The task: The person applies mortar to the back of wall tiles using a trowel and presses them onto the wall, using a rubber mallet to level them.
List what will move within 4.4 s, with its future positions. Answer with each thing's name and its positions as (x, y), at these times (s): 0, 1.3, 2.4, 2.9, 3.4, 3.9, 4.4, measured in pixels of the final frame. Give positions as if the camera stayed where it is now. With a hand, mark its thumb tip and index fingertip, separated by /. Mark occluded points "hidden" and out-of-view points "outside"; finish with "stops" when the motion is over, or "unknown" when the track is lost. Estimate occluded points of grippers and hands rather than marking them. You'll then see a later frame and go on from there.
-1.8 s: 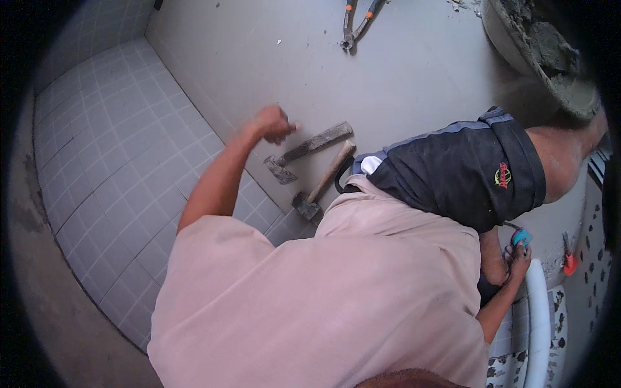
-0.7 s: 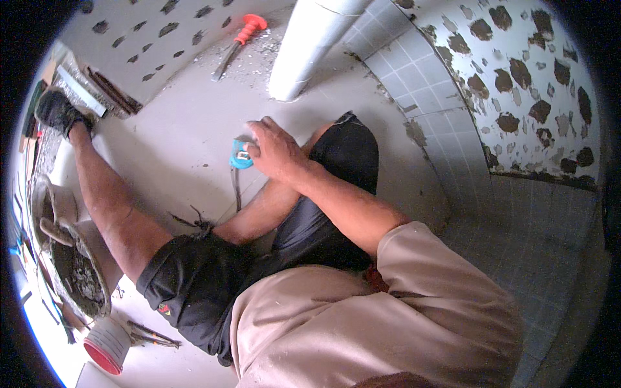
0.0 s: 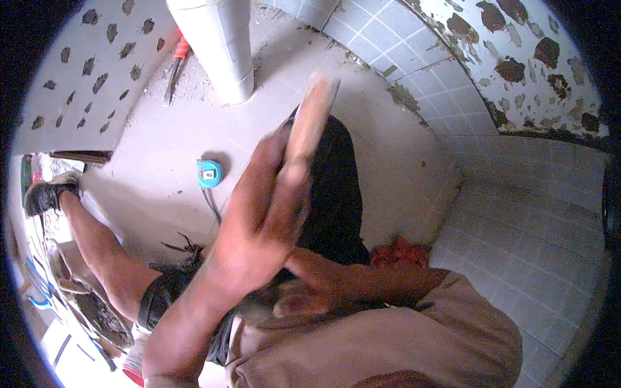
rubber mallet with wooden handle: (281, 228) (422, 79) (294, 15) (294, 15) (288, 24) (290, 16) (305, 56)
left hand: (297, 168)/(298, 143) (351, 81)/(370, 65) outside outside outside outside (298, 0)/(288, 1)
right hand: (285, 313)/(259, 260) (468, 73)/(414, 49) (281, 29)/(285, 35) (281, 30)/(283, 37) (279, 23)/(282, 38) (274, 15)/(278, 19) (307, 79)/(313, 74)

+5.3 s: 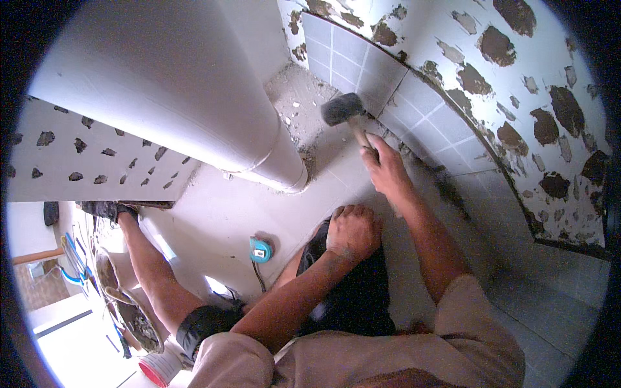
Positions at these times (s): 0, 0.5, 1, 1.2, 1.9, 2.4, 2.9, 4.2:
rubber mallet with wooden handle: (349, 118) (317, 75) (314, 70) (325, 77) (348, 95) (378, 149) (413, 193) (415, 185)
left hand: (374, 224)/(366, 220) (376, 217)/(371, 210) (377, 213)/(368, 212) (378, 214)/(369, 211) (375, 215)/(367, 211) (373, 214)/(365, 212) (377, 171)/(373, 172) (376, 99)/(356, 93)
right hand: (364, 150)/(369, 143) (333, 100)/(343, 101) (328, 97)/(337, 95) (337, 107)/(345, 104) (370, 128)/(377, 123) (394, 183)/(401, 173) (424, 226)/(432, 219) (416, 219)/(424, 205)

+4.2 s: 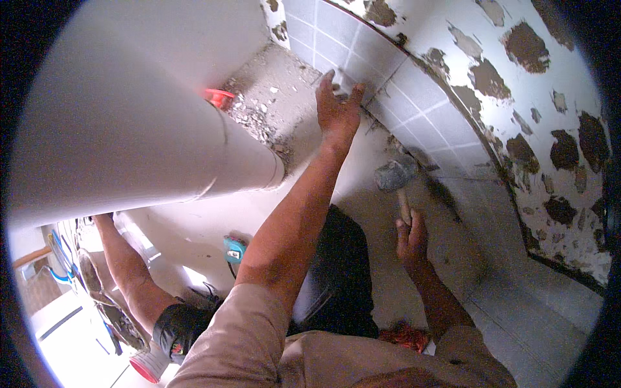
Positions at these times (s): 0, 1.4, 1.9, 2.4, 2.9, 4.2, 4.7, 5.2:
rubber mallet with wooden handle: (399, 185) (330, 64) (397, 199) (409, 209) stops
grey tile with mortared back: (340, 47) (340, 47) (340, 47) (340, 47) (340, 47) (328, 41) (325, 50) (308, 75)
left hand: (359, 86)/(336, 79) (370, 71)/(340, 51) (383, 86)/(317, 46) (331, 110)/(326, 104) (324, 26)/(299, 33) (345, 30)/(330, 21) (336, 32)/(325, 32) (292, 65)/(289, 75)
right hand: (399, 220)/(408, 205) (360, 122)/(366, 103) (408, 234)/(414, 222) (417, 235)/(423, 222) (409, 233)/(416, 220) (409, 232)/(418, 220) (410, 231)/(417, 220) (415, 229)/(423, 218)

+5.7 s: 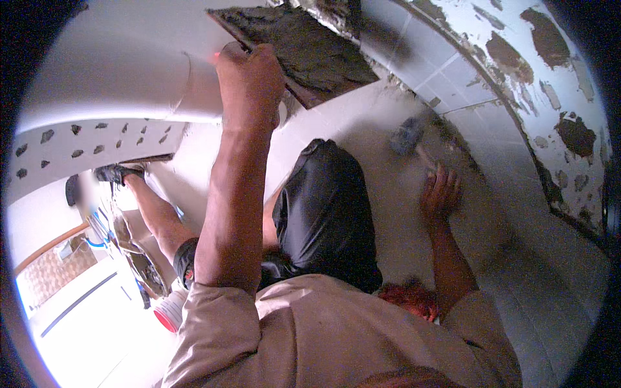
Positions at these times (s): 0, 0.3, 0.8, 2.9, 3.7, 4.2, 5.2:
grey tile with mortared back: (296, 53) (296, 169) (207, 248) (188, 192) (186, 193) (188, 193) (190, 188)
mortar trowel: hidden hidden (127, 274) (134, 295) (139, 300) (143, 286) (144, 288)
left hand: (276, 55)/(277, 58) (229, 175)/(233, 173) (168, 270)/(175, 247) (202, 200)/(206, 187) (198, 200)/(204, 190) (199, 199)/(206, 189) (200, 195)/(207, 185)
right hand: (430, 175)/(439, 164) (437, 170)/(448, 161) (466, 161)/(476, 151) (129, 265)/(128, 261) (137, 269)/(133, 267) (142, 257)/(139, 253) (144, 258)/(139, 254)

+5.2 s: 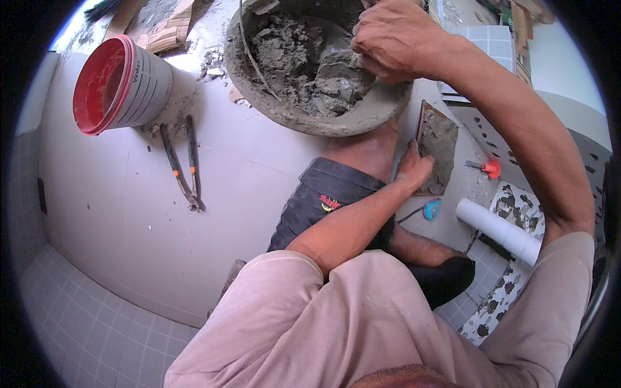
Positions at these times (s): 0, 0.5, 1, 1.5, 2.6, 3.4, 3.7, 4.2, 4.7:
grey tile with mortared back: (436, 148) (438, 154) (434, 159) (423, 151) (425, 152) (426, 155) (423, 149) (420, 147) (426, 151)
mortar trowel: (342, 66) (370, 75) (487, 138) (448, 160) (432, 164) (426, 186) (450, 176) (425, 156) (452, 167)
left hand: (427, 160)/(410, 141) (422, 154)/(411, 141) (408, 138)/(414, 146) (396, 126)/(407, 135) (402, 126)/(411, 135) (403, 124)/(412, 132) (401, 124)/(411, 131) (396, 123)/(404, 130) (402, 126)/(412, 133)
right hand: (378, 59)/(394, 53) (407, 57)/(428, 52) (499, 183)/(500, 175) (437, 195)/(447, 192) (450, 194)/(441, 199) (441, 212)/(440, 210) (455, 208)/(456, 204) (448, 170)/(438, 174) (461, 184)/(461, 188)

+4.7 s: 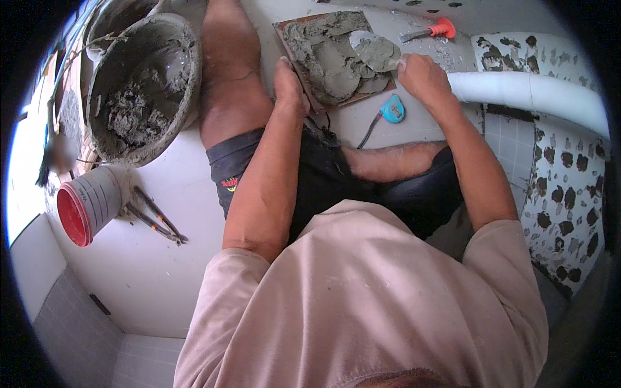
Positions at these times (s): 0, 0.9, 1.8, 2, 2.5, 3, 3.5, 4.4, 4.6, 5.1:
grey tile with mortared back: (333, 58) (330, 57) (345, 59) (346, 56) (338, 53) (346, 32) (336, 35) (344, 56) (337, 48) (337, 49)
mortar trowel: (377, 52) (332, 75) (148, 92) (155, 86) (159, 92) (185, 75) (266, 68) (246, 28) (142, 34) (108, 68)
left hand: (284, 59)/(306, 54) (273, 61)/(293, 59) (302, 55)/(312, 61) (304, 54)/(319, 62) (298, 53)/(311, 62) (299, 53)/(313, 59) (292, 53)/(308, 57) (297, 53)/(312, 59) stops
right hand: (401, 63)/(408, 66) (381, 88)/(372, 99) (170, 75)/(176, 71) (176, 71)/(179, 67) (188, 37)/(186, 33) (252, 72)/(229, 61) (326, 83)/(312, 72) (316, 25)/(319, 23) outside (123, 58)/(136, 42)

